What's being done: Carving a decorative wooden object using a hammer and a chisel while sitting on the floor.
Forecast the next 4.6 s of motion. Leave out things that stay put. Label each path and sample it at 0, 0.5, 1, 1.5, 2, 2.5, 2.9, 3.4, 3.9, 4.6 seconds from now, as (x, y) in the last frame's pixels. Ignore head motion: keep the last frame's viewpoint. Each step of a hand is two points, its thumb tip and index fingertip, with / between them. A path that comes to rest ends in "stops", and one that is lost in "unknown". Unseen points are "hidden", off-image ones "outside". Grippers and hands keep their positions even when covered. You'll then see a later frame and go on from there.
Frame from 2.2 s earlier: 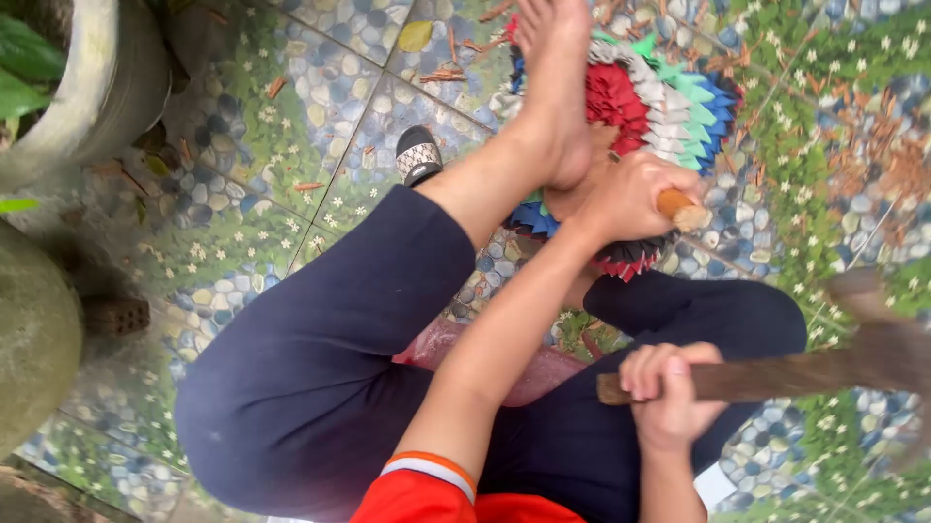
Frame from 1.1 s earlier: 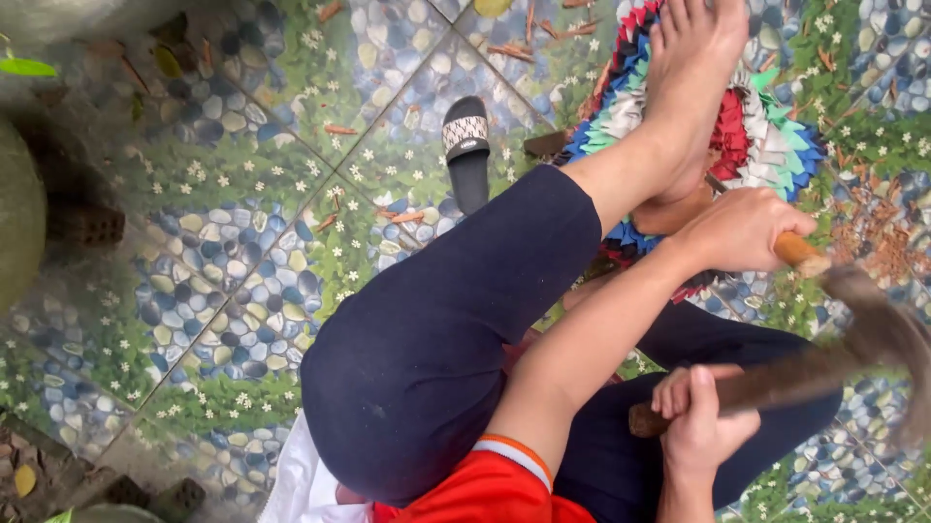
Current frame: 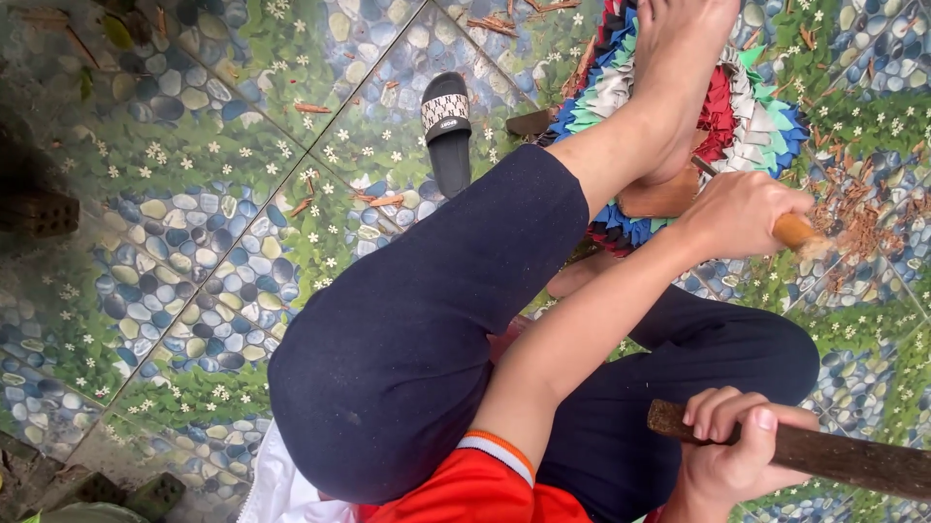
claw hammer with dark wooden handle: (836, 456) (862, 479) (862, 405) (793, 343) (796, 365) (800, 368) (835, 407) (839, 405) (872, 402) (870, 413)
chisel with orange wooden handle: (774, 219) (780, 207) (780, 208) (777, 206) (775, 199) (760, 206) (791, 238) (785, 214) (794, 184) (802, 225)
left hand: (788, 228)/(774, 230) (792, 221)/(779, 220) (788, 217)/(775, 221) (783, 221)/(773, 219) (780, 215)/(772, 217) (781, 216)/(756, 216) (787, 245)/(786, 247) (782, 222)/(779, 226) (797, 199)/(793, 202) (793, 232)/(806, 235)
right hand: (760, 405)/(747, 425) (812, 417)/(813, 431) (763, 373)/(772, 392) (712, 336)/(717, 357) (711, 336)/(721, 355) (720, 346)/(716, 376) (754, 375)/(749, 389) (755, 372)/(752, 387) (787, 368)/(784, 396) (801, 380)/(802, 396)

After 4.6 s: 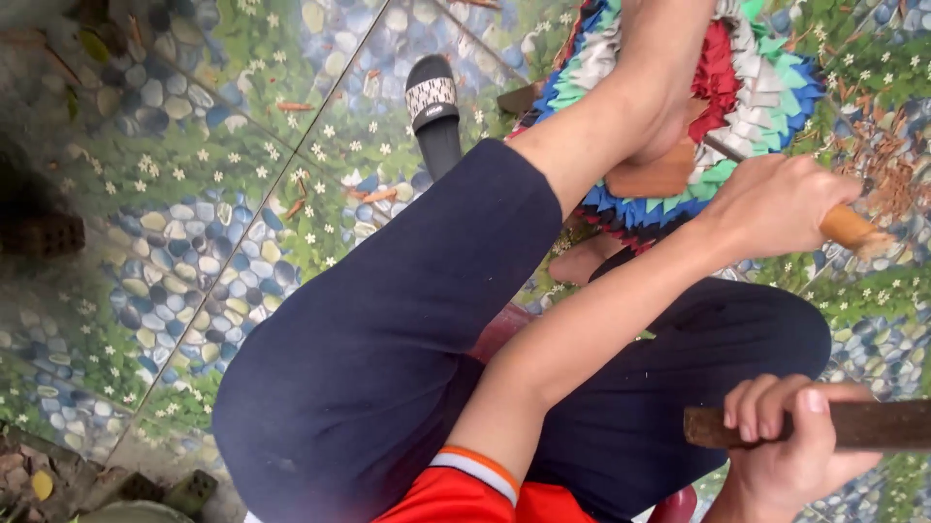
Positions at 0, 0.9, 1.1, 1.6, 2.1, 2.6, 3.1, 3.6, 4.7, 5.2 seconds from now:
claw hammer with dark wooden handle: (880, 424) (902, 386) (894, 385) (890, 401) (891, 382) (911, 353) (908, 340) (908, 337) (836, 338) outside
chisel with orange wooden handle: (813, 206) (765, 211) (758, 224) (765, 235) (790, 279) (784, 284) (707, 142) (725, 164) (755, 168) (746, 165)
left hand: (804, 214)/(817, 218) (765, 218)/(760, 219) (784, 226)/(774, 227) (784, 217)/(775, 234) (837, 282)/(797, 286) (837, 281)/(780, 287) (773, 121)/(703, 165) (796, 164)/(722, 180) (775, 183)/(739, 168) (775, 180)/(738, 178)
right hand: (804, 388)/(806, 403) (821, 361)/(815, 376) (823, 358)/(817, 372) (819, 370)/(811, 391) (833, 354)/(824, 363) (873, 349)/(830, 352) (843, 335)/(813, 345) (833, 330)/(803, 342) (774, 364)/(769, 419) (894, 458)/(871, 476)

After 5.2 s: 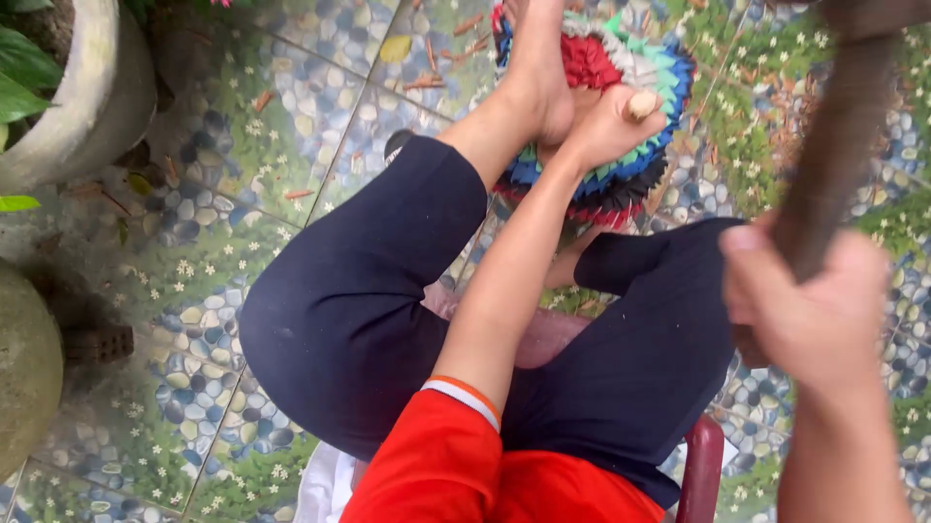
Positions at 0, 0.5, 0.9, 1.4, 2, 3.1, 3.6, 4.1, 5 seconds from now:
claw hammer with dark wooden handle: (826, 167) (874, 242) (694, 207) (802, 183) (804, 182) (775, 141) (902, 227) (843, 361) (891, 260)
chisel with orange wooden handle: (633, 112) (634, 111) (638, 114) (630, 96) (629, 97) (638, 108) (642, 99) (640, 109) (660, 113)
left hand: (661, 117)/(629, 122) (661, 119)/(629, 111) (678, 126)/(649, 126) (663, 96)/(630, 105) (666, 101)/(636, 107) (661, 121)/(640, 118) (667, 119)/(644, 118) (670, 123)/(646, 120) (687, 129)/(653, 119)
right hand: (762, 238)/(762, 267) (815, 238)/(822, 259) (658, 252)/(669, 272) (724, 242)/(734, 274) (727, 243)/(736, 275) (733, 203)/(751, 254) (857, 235)/(852, 277) (876, 272)/(874, 342) (840, 250)/(837, 286)

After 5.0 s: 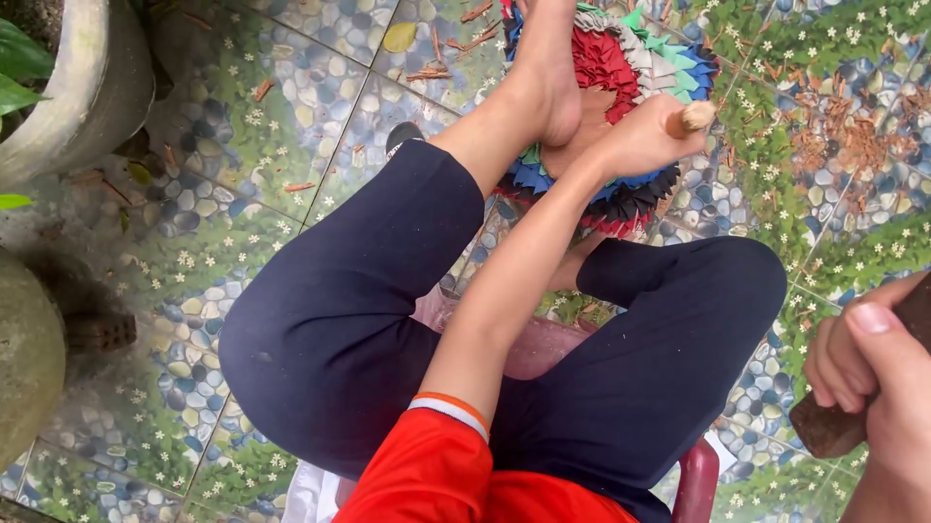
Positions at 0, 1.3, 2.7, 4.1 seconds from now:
claw hammer with dark wooden handle: (913, 317) (888, 282) (899, 260) hidden
left hand: (703, 143)/(667, 131) (692, 128)/(664, 123) (689, 148)/(664, 134) (702, 157)/(677, 153)
right hand: (857, 300)/(851, 339) (790, 289)/(781, 311) (832, 285)/(828, 314) unknown

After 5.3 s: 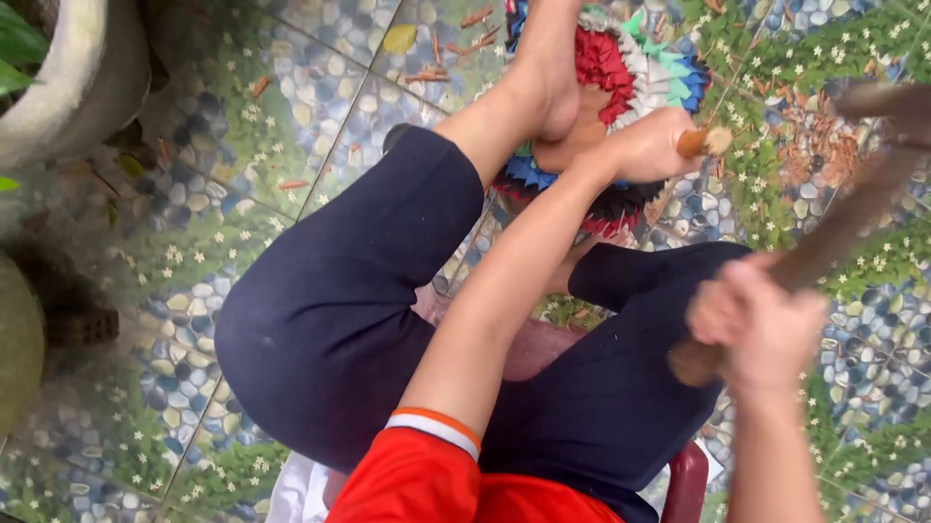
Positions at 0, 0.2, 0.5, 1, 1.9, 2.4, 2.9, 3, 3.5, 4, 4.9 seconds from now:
claw hammer with dark wooden handle: (829, 237) (824, 368) (881, 264) (739, 224) (774, 221) outside (870, 203) (868, 188) (867, 170) (864, 169) (761, 213)
chisel with orange wooden handle: (684, 145) (682, 139) (679, 142) (676, 135) (667, 140) (663, 132) (665, 135) (659, 128) (715, 50) (682, 50) (685, 135)
left hand: (693, 162)/(670, 156) (697, 162)/(672, 150) (700, 165)/(665, 151) (690, 151)/(660, 144) (682, 152)/(663, 154) (684, 153)/(657, 145) (697, 136)/(663, 149) (697, 119)/(657, 139) (743, 37)/(727, 64) (728, 30)/(680, 62) (718, 144)/(709, 144)
right hand: (776, 271)/(785, 319) (902, 340)/(892, 371) (808, 277)/(818, 285) (670, 257)/(681, 283) (698, 251)/(695, 278) (797, 289)/(804, 304) (824, 201)/(796, 230) (835, 186)/(800, 212) (854, 180)/(801, 194) (846, 175)/(801, 194) (707, 254)/(697, 287)

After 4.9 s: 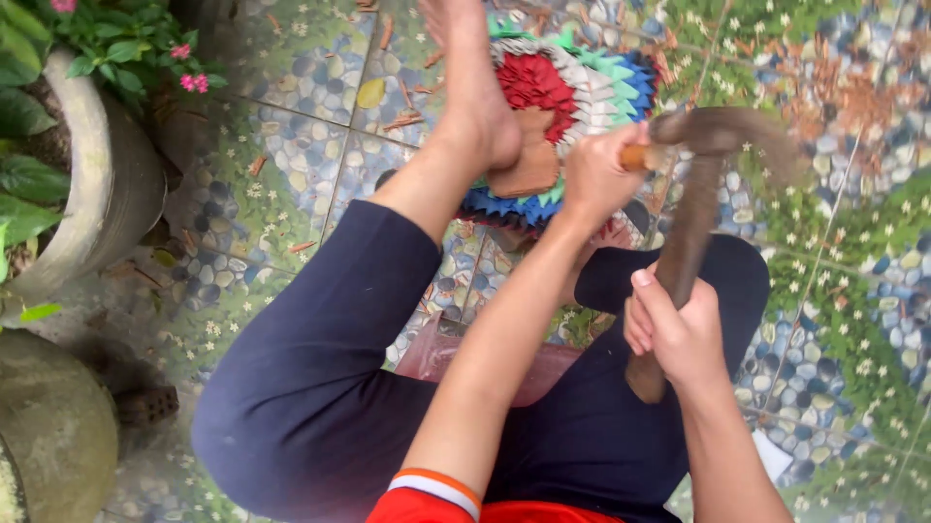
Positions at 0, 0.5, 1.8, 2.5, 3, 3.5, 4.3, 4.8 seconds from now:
claw hammer with dark wooden handle: (689, 232) (701, 259) (776, 354) (761, 386) (756, 340) (801, 394) (770, 391) (778, 355)
chisel with orange wooden handle: (621, 158) (652, 161) (656, 181) (629, 163) (671, 177) (650, 172) (632, 162) (676, 168)
left hand: (655, 161)/(645, 164) (678, 156)/(666, 154) (675, 182)/(684, 170) (652, 162)/(646, 173) (685, 179)/(686, 181) (663, 169)/(660, 176) (644, 167)/(636, 172) (684, 166)/(681, 176)
right hand: (648, 280)/(644, 314) (670, 305)/(678, 336) (727, 339)/(732, 360) (761, 337)/(760, 384) (702, 335)/(704, 357) (709, 349)/(717, 369) (741, 333)/(746, 375) (737, 335)/(736, 359)

